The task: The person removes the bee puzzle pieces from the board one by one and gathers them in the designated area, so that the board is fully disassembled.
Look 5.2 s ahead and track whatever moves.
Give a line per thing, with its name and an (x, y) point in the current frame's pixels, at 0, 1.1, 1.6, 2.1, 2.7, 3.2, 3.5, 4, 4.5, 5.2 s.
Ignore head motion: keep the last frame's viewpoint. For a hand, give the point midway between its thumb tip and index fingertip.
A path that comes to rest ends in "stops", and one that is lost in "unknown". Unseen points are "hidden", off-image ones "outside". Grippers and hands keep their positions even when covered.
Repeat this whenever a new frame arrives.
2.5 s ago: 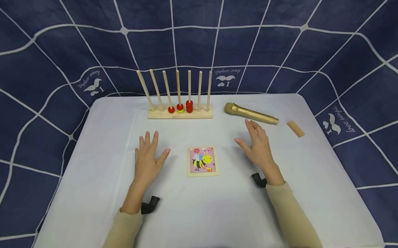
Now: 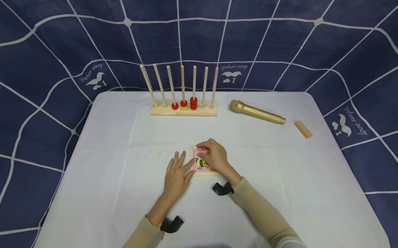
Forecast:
pink corner puzzle piece with red patch: (197, 151) (196, 151) (197, 150) (236, 140) stops
right hand: (194, 152) (195, 151) (196, 150) (236, 137) (239, 139) (223, 138) (206, 145) (202, 147) (202, 149) (203, 151)

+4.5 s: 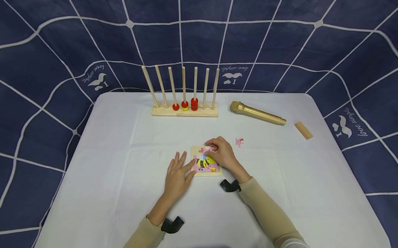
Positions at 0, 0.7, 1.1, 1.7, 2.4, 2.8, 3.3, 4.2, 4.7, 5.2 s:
pink edge puzzle piece with red and white markings: (206, 149) (205, 150) (206, 150) (206, 150) (205, 150) (205, 149) (209, 144) (253, 141) (248, 142) (247, 141)
right hand: (203, 150) (204, 151) (204, 151) (203, 151) (204, 151) (205, 150) (210, 142) (256, 139) (251, 140) (251, 140)

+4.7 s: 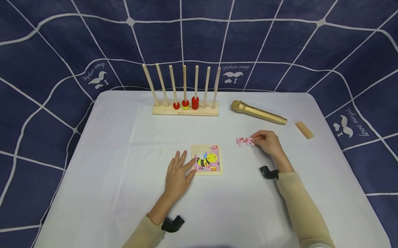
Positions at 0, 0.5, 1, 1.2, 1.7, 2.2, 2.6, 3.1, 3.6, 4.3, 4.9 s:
pink corner puzzle piece with yellow tab: (214, 150) (214, 150) (214, 150) (214, 150) (214, 150) (214, 149) (215, 149) (215, 149) (214, 149) (224, 144) (263, 137)
right hand: (252, 139) (251, 139) (236, 137) (222, 142) (211, 146) (211, 147) (211, 149) (211, 149) (210, 149) (223, 142) (262, 135)

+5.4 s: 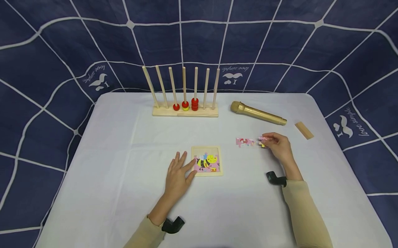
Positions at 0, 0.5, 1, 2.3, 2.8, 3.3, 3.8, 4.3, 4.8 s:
right hand: (263, 139) (261, 140) (261, 140) (206, 146) (199, 152) (197, 158) stops

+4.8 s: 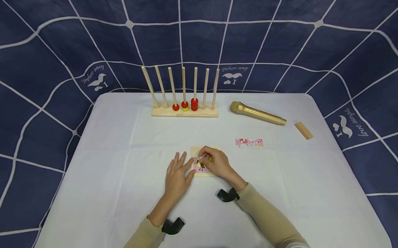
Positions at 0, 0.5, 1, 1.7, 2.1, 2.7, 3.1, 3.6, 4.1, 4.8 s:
puzzle piece with bee tail and white wing: (198, 160) (211, 151) (243, 145) (242, 149) stops
right hand: (197, 160) (211, 148) (244, 142) (243, 148) (242, 149) (242, 150) (240, 145) (207, 153) (203, 156) (202, 159)

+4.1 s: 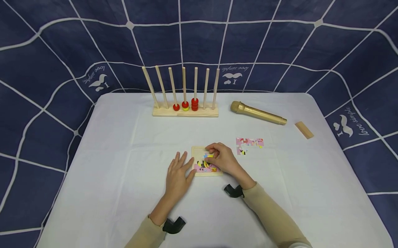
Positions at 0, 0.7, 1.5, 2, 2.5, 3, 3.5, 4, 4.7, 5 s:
puzzle piece with blue wing and stripes: (206, 158) (207, 158) (207, 158) (207, 158) (207, 157) (207, 158) (207, 158) (214, 152) (259, 145) (254, 148)
right hand: (203, 156) (203, 159) (203, 160) (203, 160) (203, 159) (202, 160) (203, 160) (210, 150) (259, 144) (255, 147)

